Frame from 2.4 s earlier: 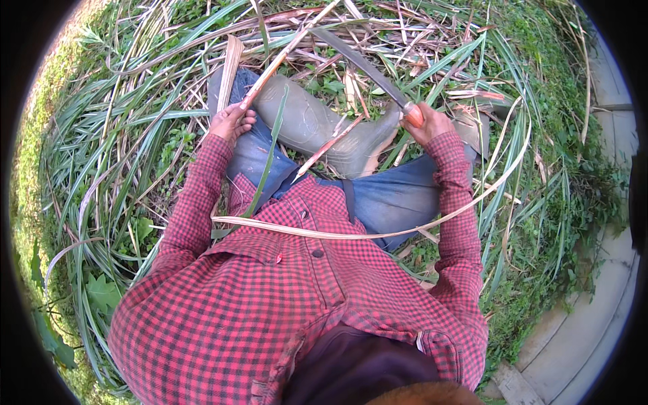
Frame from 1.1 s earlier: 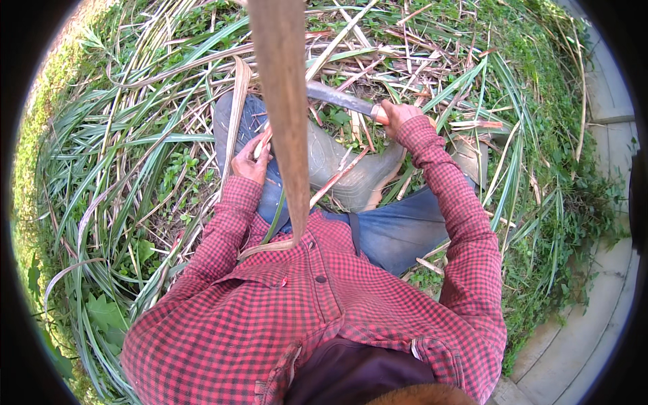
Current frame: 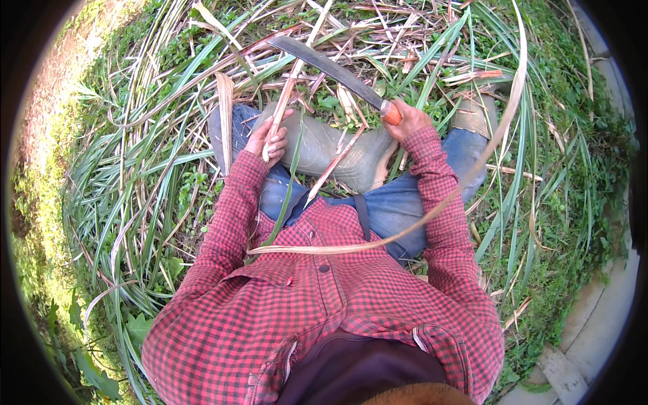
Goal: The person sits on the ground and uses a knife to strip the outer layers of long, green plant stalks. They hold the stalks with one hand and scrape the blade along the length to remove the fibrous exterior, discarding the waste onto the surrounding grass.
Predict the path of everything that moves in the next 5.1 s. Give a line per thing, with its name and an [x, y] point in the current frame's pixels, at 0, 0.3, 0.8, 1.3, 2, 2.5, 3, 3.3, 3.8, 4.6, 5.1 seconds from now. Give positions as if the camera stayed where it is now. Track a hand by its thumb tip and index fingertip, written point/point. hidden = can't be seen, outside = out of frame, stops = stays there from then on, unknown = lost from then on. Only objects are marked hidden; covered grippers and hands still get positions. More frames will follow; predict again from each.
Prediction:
long knife with orange handle: [349, 81] [374, 91] [380, 97] [367, 95] [362, 16] [352, 32] [354, 54] [313, 95] [322, 131] [351, 134] [354, 132]
long pale stalk with leafy top: [298, 69] [301, 58] [293, 62] [297, 60] [312, 51] [286, 66] [263, 106] [286, 117] [311, 152] [337, 143] [338, 131]
left hand: [271, 117]/[291, 113] [279, 114]/[292, 115] [271, 106]/[285, 109] [271, 110]/[276, 114] [290, 121]/[286, 120] [249, 189]/[247, 182] [244, 147]/[257, 157] [272, 148]/[282, 155] [308, 161]/[313, 158] [326, 158]/[334, 155] [300, 112]/[300, 122]
right hand: [385, 121]/[393, 105] [422, 128]/[426, 113] [432, 135]/[437, 119] [428, 116]/[428, 105] [389, 37]/[402, 37] [383, 55]/[386, 46] [358, 88]/[376, 72] [311, 135]/[321, 127] [312, 175]/[319, 161] [324, 178]/[332, 159] [329, 180]/[339, 164]

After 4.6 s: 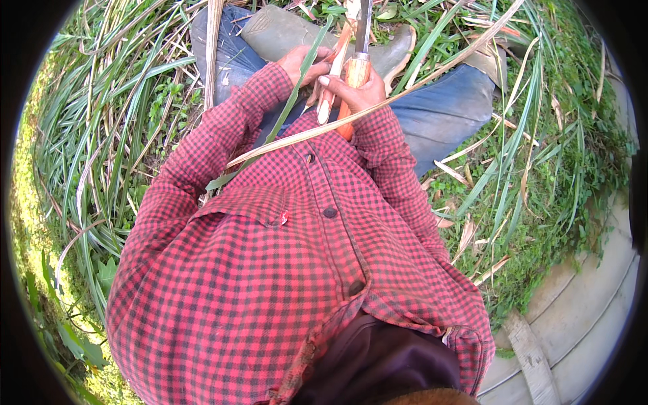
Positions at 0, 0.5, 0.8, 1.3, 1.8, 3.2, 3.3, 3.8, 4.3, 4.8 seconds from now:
long knife with orange handle: [362, 38] [363, 40] [385, 42] [372, 29] [363, 27] [416, 4] outside [322, 3] [296, 25] outside
long pale stalk with leafy top: [342, 49] [344, 37] [367, 27] [339, 22] [341, 33] [314, 6] [293, 3] outside outside outside
left hand: [325, 66]/[334, 64] [306, 10]/[302, 22] unknown
right hand: [325, 81]/[335, 63] [327, 87]/[340, 73] [342, 89]/[356, 79] [336, 72]/[348, 64] [337, 62]/[338, 48] [386, 20]/[399, 16] [420, 9]/[433, 9] [360, 58]/[372, 37] [368, 48]/[376, 35] [403, 7]/outside

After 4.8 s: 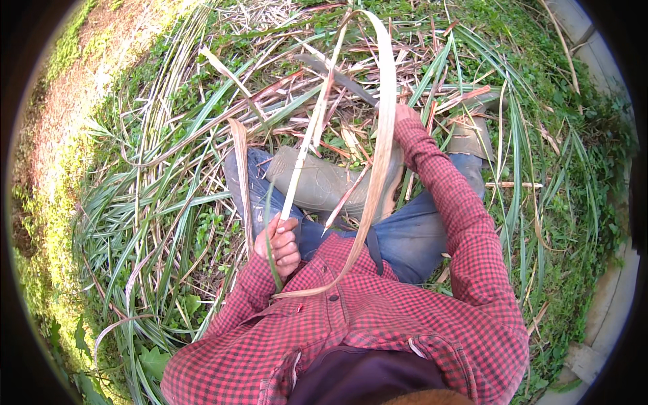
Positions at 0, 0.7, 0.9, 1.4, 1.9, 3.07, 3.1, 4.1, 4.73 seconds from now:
long knife with orange handle: [354, 88] [337, 117] [339, 84] [333, 115] [315, 122] [318, 101] [313, 113] [326, 100] [363, 93]
long pale stalk with leafy top: [319, 111] [311, 87] [297, 95] [295, 82] [293, 90] [263, 138] [261, 143] [271, 136] [270, 138]
left hand: [279, 216]/[278, 231] [252, 231]/[259, 252] [235, 274]/[240, 290] [277, 131]/[270, 127] [272, 150]/[271, 159] [242, 214]/[235, 218] [243, 211]/[236, 215] [233, 262]/[226, 258] [243, 233]/[236, 230]
right hand: [387, 123]/[390, 112] [382, 122]/[377, 110] [378, 111]/[376, 99] [369, 149]/[374, 138] [360, 140]/[365, 130] [355, 127]/[358, 116] [354, 134]/[355, 123] [358, 116]/[357, 105] [383, 141]/[386, 128]

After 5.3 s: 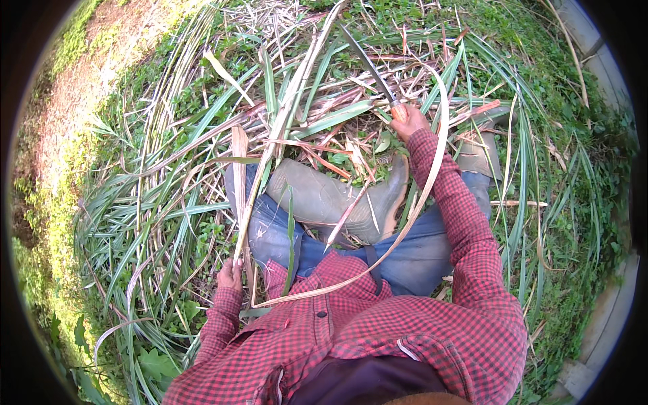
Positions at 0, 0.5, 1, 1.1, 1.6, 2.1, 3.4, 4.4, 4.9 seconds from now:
long knife with orange handle: [377, 77] [359, 108] [344, 86] [344, 85] [353, 82] [352, 97] [354, 117] [356, 110] [326, 96]
long pale stalk with leafy top: [268, 154] [227, 179] [220, 166] [220, 167] [227, 167] [242, 180] [285, 111] [193, 118] [139, 243]
left hand: [237, 262]/[235, 263] [202, 244]/[205, 259] [192, 240]/[194, 261] [193, 240]/[195, 261] [201, 243]/[199, 256] [220, 249]/[223, 265] [290, 125]/[284, 112] [201, 121]/[191, 112] [132, 276]/[123, 270]
right hand: [393, 122]/[399, 111] [398, 138]/[396, 119] [381, 115]/[381, 99] [381, 116]/[381, 100] [391, 117]/[392, 103] [391, 122]/[390, 108] [382, 145]/[382, 133] [383, 147]/[389, 134] [366, 130]/[369, 117]

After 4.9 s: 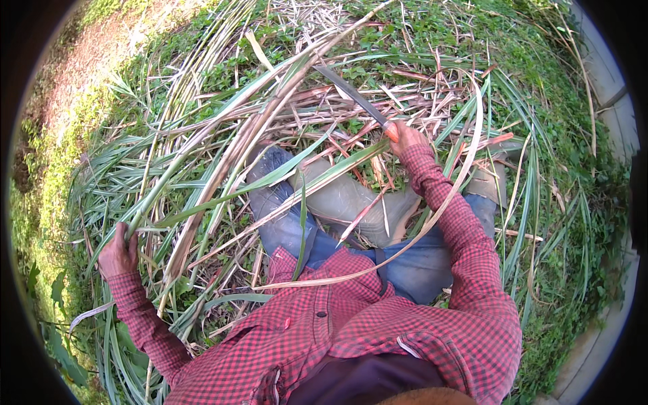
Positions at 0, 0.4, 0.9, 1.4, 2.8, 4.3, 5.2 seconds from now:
long knife with orange handle: [362, 101] [347, 90] [381, 73] [420, 75] [416, 91] [464, 147] [454, 150]
long pale stalk with leafy top: [147, 202] [116, 212] [125, 200] [102, 181] [58, 181] hidden hidden
left hand: [131, 236]/[123, 227] [92, 258]/[78, 249] [92, 237]/[82, 235] [70, 235]/[62, 224] [68, 189]/[67, 195] [265, 161]/[259, 165] [259, 176]/[241, 172]
right hand: [393, 141]/[398, 129] [377, 114]/[379, 102] [399, 89]/[402, 82] [440, 108]/[445, 98] [415, 104]/[422, 115] [433, 169]/[447, 164] [426, 171]/[435, 171]

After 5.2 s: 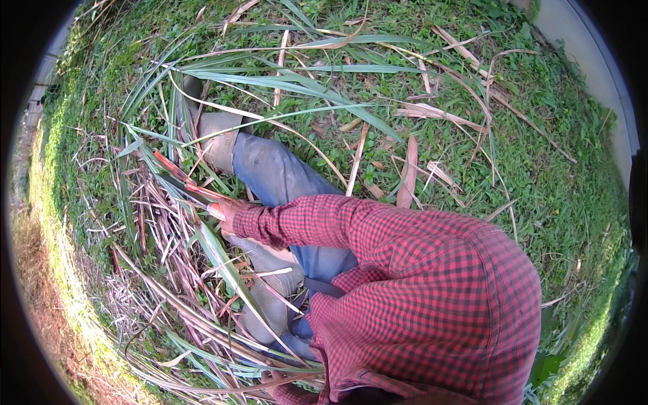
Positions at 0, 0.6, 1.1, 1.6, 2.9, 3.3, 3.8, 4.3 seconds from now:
long knife with orange handle: [194, 197] [214, 208] stops
long green stalk with brown base: [435, 65] [438, 63] [417, 55] outside hidden outside outside [252, 399]
left hand: [269, 363]/[269, 374] [274, 362]/[271, 366] [282, 365]/[274, 369] [269, 359]/[265, 367] unknown
right hand: [223, 227]/[221, 210] [421, 54]/[423, 52] [432, 61]/[435, 56] outside unknown

